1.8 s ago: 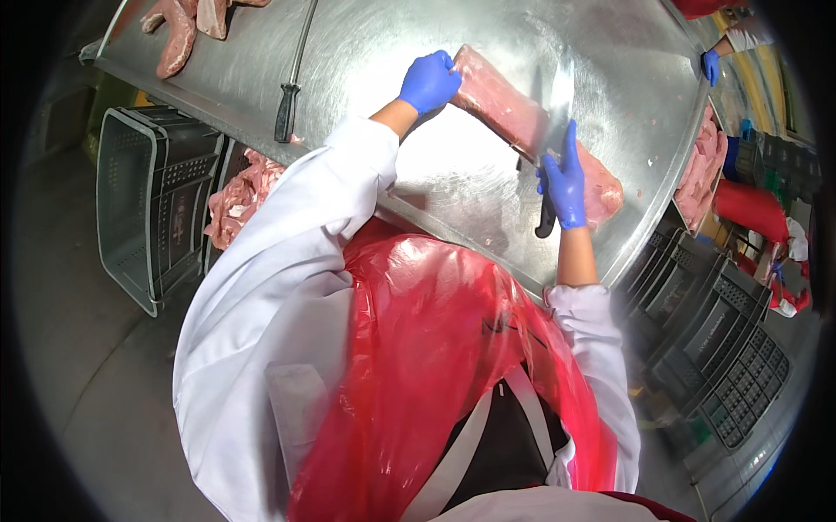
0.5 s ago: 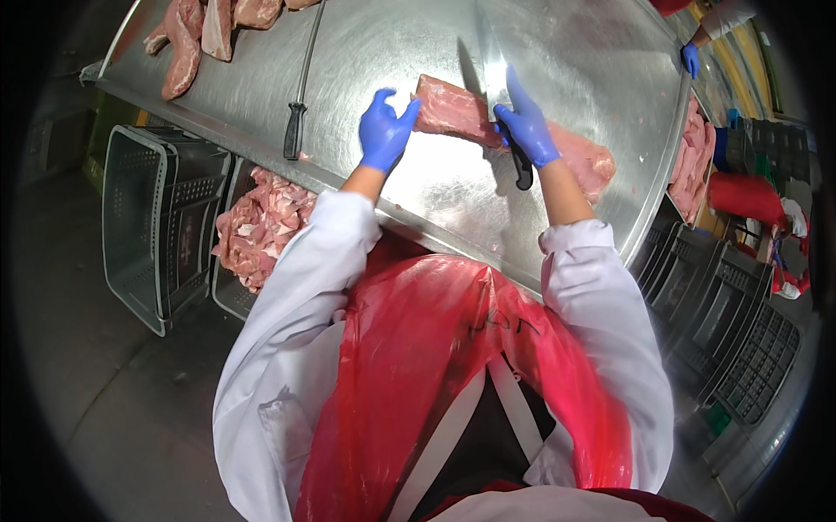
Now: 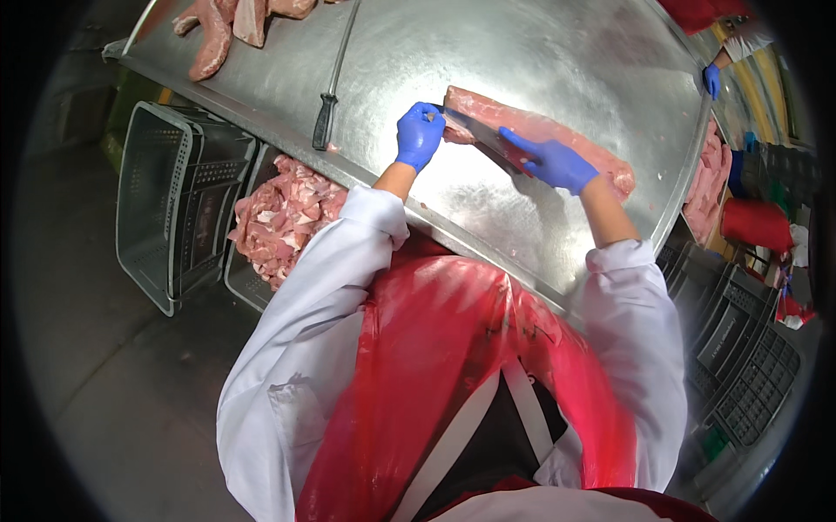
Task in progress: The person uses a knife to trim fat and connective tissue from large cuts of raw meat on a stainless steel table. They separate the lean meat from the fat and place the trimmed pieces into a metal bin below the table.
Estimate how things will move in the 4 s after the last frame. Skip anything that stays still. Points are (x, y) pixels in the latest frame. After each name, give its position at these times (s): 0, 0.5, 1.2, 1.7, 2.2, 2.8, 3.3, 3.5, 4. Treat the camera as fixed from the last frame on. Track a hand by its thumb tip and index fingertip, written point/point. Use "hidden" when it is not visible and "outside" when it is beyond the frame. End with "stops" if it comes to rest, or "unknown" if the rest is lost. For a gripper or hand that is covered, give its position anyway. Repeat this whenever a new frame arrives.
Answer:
large knife with black handle: (496, 144) (490, 185) (581, 234) (593, 288) (607, 306) (603, 219) (600, 208) (587, 230) (615, 226)
long pork loin: (542, 133) (545, 146) (548, 148) (568, 161) (550, 178) (543, 161) (536, 167) (526, 164) (527, 141)
left hand: (439, 114)/(436, 115) (429, 126)/(426, 125) (472, 168)/(487, 124) (562, 132)/(567, 118) (569, 240)/(576, 234) (604, 193)/(596, 187) (609, 180)/(602, 174) (603, 180)/(596, 173) (622, 146)/(616, 142)
right hand: (516, 157)/(496, 123) (497, 197)/(479, 156) (578, 257)/(594, 222) (583, 304)/(605, 282) (600, 311)/(621, 294) (598, 223)/(618, 206) (595, 216)/(616, 193) (581, 246)/(598, 217) (611, 227)/(629, 208)

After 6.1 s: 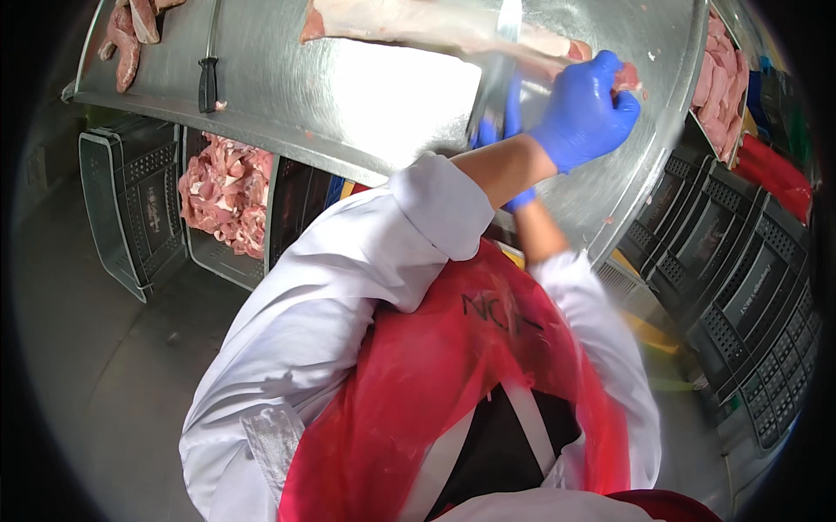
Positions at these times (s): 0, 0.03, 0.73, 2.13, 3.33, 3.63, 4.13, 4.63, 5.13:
large knife with black handle: (496, 85) (499, 64) (451, 28) (310, 53) (540, 175) (527, 136) (564, 181) (497, 163) (474, 121)
long strip of fat with meaty ends: (536, 60) (542, 60) (499, 12) outside (410, 124) (420, 112) (351, 53) (391, 119) (425, 119)
left hand: (628, 90)/(621, 78) (631, 91)/(623, 79) (673, 90)/(665, 65) unknown
right hand: (482, 120)/(506, 90) (485, 102)/(508, 72) (433, 52)/(456, 26) (300, 60)/(337, 22) (548, 199)/(551, 156) (546, 164)/(538, 122) (570, 206)/(581, 168) (514, 194)/(518, 148) (500, 161)/(481, 110)

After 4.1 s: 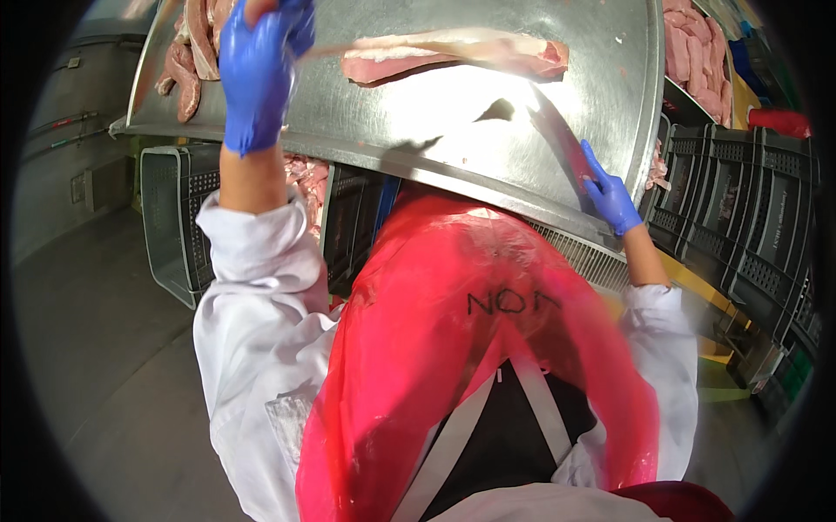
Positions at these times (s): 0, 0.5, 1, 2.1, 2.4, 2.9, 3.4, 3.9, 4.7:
large knife with black handle: (575, 159) (513, 149) (489, 122) (622, 241) (589, 144) (554, 97) (564, 110) (557, 110) (544, 148)
long pork loin: (455, 50) (455, 50) (455, 50) (455, 50) (455, 50) (455, 50) (479, 83) (485, 86) (471, 58)
long strip of fat with meaty ends: (392, 44) (424, 132) (451, 129) hidden hidden hidden hidden hidden hidden
small meat scraps: hidden (552, 122) (552, 122) (539, 125) (394, 96) hidden hidden hidden hidden
left hand: (299, 9)/(317, 5) (444, 136)/(436, 115) (448, 134)/(448, 131) (519, 128)/(526, 117) (388, 105)/(381, 101) (359, 92)/(345, 67) (546, 87)/(533, 59) (552, 83)/(533, 56) (509, 103)/(526, 72)
right hand: (586, 181)/(585, 143) (533, 173)/(526, 132) (517, 151)/(492, 111) (606, 257)/(634, 238) (584, 166)/(609, 137) (541, 96)/(577, 92) (556, 112)/(589, 103) (549, 111)/(579, 99) (557, 170)/(553, 128)

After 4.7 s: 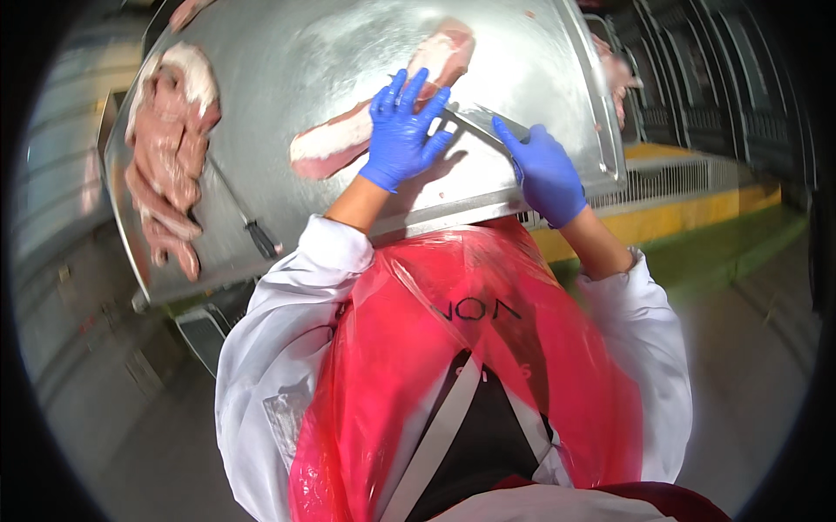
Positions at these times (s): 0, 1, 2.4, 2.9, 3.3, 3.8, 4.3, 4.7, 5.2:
large knife with black handle: (503, 146) (477, 26) (517, 66) (468, 58) (467, 70) (462, 124) (432, 92) (408, 126) (386, 121)
long pork loin: (379, 115) (379, 115) (394, 103) (375, 110) (408, 92) (400, 99) (395, 102) (377, 116) (377, 116)
left hand: (447, 127)/(443, 87) (286, 285)/(265, 292) (456, 50)/(443, 56) (456, 38)/(446, 48) (451, 24)/(443, 29) (457, 14)/(450, 21) (450, 2)/(445, 11) (490, 11)/(488, 15) (515, 19)/(508, 22)
right hand: (527, 158)/(500, 124) (498, 41)/(477, 10) (516, 72)/(525, 35) (476, 74)/(473, 41) (464, 80)/(462, 50) (455, 115)/(452, 90) (434, 115)/(430, 75) (417, 151)/(416, 113) (387, 142)/(388, 107)

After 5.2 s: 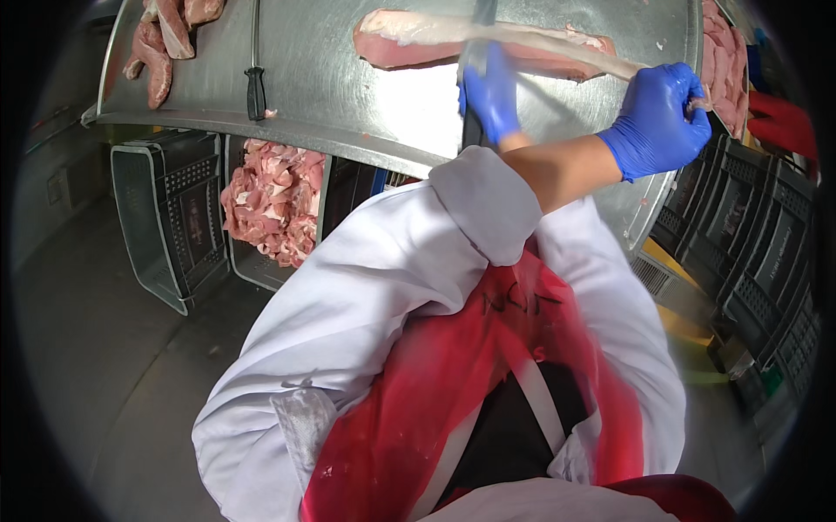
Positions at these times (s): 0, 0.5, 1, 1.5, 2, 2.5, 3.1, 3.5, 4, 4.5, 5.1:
large knife with black handle: (475, 59) (426, 95) (411, 46) (315, 75) (544, 217) (453, 130) (495, 153) (448, 120) (521, 164) (432, 140) (614, 201)
long strip of fat and silverskin: (562, 47) (532, 47) (498, 28) outside (519, 101) (524, 109) (532, 106) (534, 106) (478, 116) (497, 107) (541, 110)
left hand: (698, 96)/(690, 91) (726, 120)/(716, 118) (784, 171)/(777, 162) unknown
right hand: (465, 78)/(484, 47) (421, 108)/(451, 71) (387, 82)/(399, 53) (350, 107)/(355, 82) (560, 235)/(541, 186) (475, 148)/(454, 112) (522, 173)/(498, 139) (478, 136)/(444, 104) (530, 182)/(520, 142) (480, 157)/(435, 120) (611, 212)/(635, 184)

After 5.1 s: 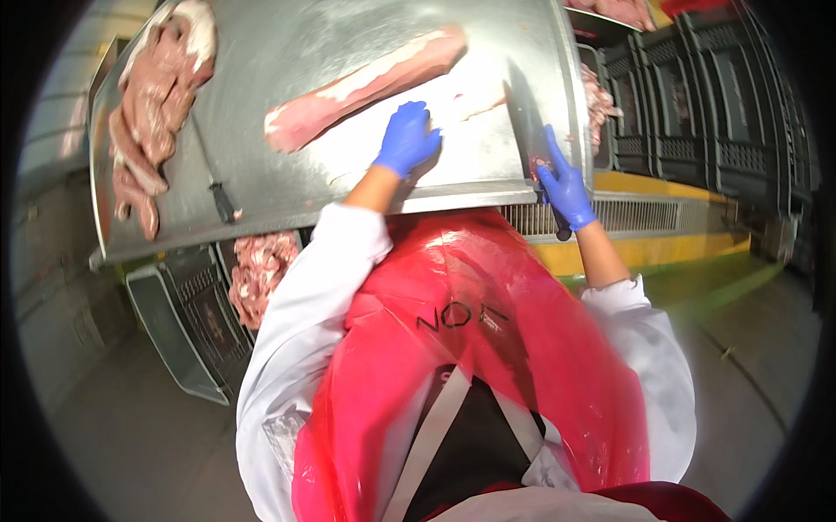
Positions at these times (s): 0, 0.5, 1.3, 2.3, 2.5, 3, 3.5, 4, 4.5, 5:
large knife with black handle: (538, 157) (622, 226) (478, 54) (564, 97) (527, 76) (483, 98) (457, 58) (458, 124) (447, 58) (430, 92)
long pork loin: (368, 86) (368, 86) (372, 90) (368, 104) (398, 100) (394, 92) (386, 93) (377, 94) (369, 98) (366, 96)
long strip of fat and silverskin: (438, 115) (560, 86) hidden hidden hidden hidden hidden hidden hidden hidden
left hand: (431, 131)/(420, 119) (598, 72)/(582, 58) (308, 110)/(298, 101) (412, 84)/(392, 78) (452, 45)/(436, 44) (432, 46)/(428, 51) (430, 41)/(427, 47) (407, 30)/(409, 36) (413, 45)/(419, 38) (419, 32)/(421, 31)
right hand: (540, 168)/(550, 130) (609, 240)/(635, 222) (487, 62)/(473, 31) (559, 107)/(568, 72) (518, 84)/(536, 53) (498, 105)/(486, 73) (471, 78)/(467, 52) (463, 128)/(465, 99) (444, 60)/(454, 35) (430, 88)/(435, 64)

